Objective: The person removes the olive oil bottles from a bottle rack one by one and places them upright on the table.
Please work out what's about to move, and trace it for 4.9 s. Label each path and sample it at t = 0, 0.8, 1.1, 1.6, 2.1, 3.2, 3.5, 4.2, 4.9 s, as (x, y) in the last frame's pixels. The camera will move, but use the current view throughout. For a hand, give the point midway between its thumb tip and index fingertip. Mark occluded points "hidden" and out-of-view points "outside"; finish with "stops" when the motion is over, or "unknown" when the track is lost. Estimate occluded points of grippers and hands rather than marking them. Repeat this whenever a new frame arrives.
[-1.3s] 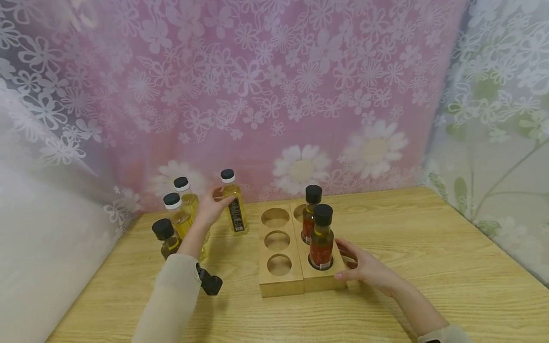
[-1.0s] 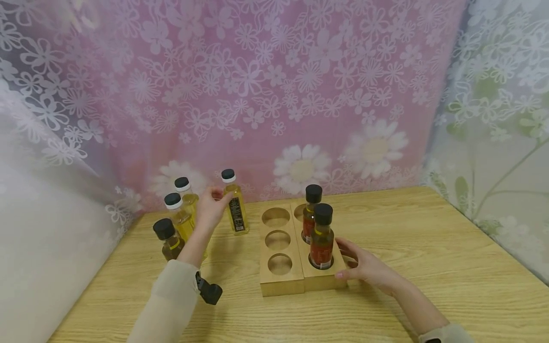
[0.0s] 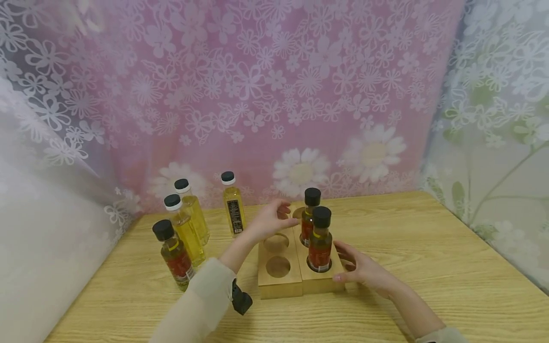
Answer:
olive oil bottle with red label and black cap: (309, 219) (309, 218) (309, 217) (309, 217) (306, 212) (263, 196) (245, 199) (233, 209) (230, 221)
left hand: (301, 212) (319, 219) (319, 219) (319, 218) (317, 211) (272, 189) (254, 191) (242, 202) (240, 212)

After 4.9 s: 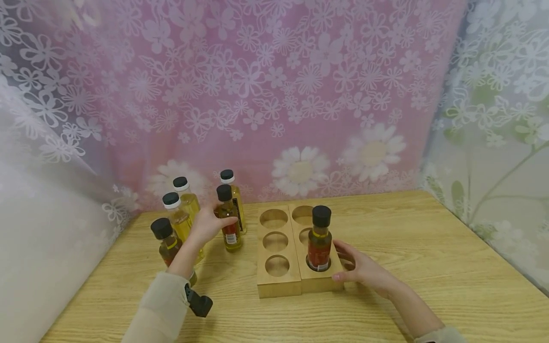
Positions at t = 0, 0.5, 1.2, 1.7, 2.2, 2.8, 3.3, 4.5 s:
olive oil bottle with red label and black cap: (319, 242) (319, 242) (319, 242) (319, 242) (319, 242) (320, 241) (319, 238) (260, 224)
left hand: (240, 211) (240, 213) (236, 210) (257, 214) (309, 231) (332, 241) (329, 234) (271, 216)

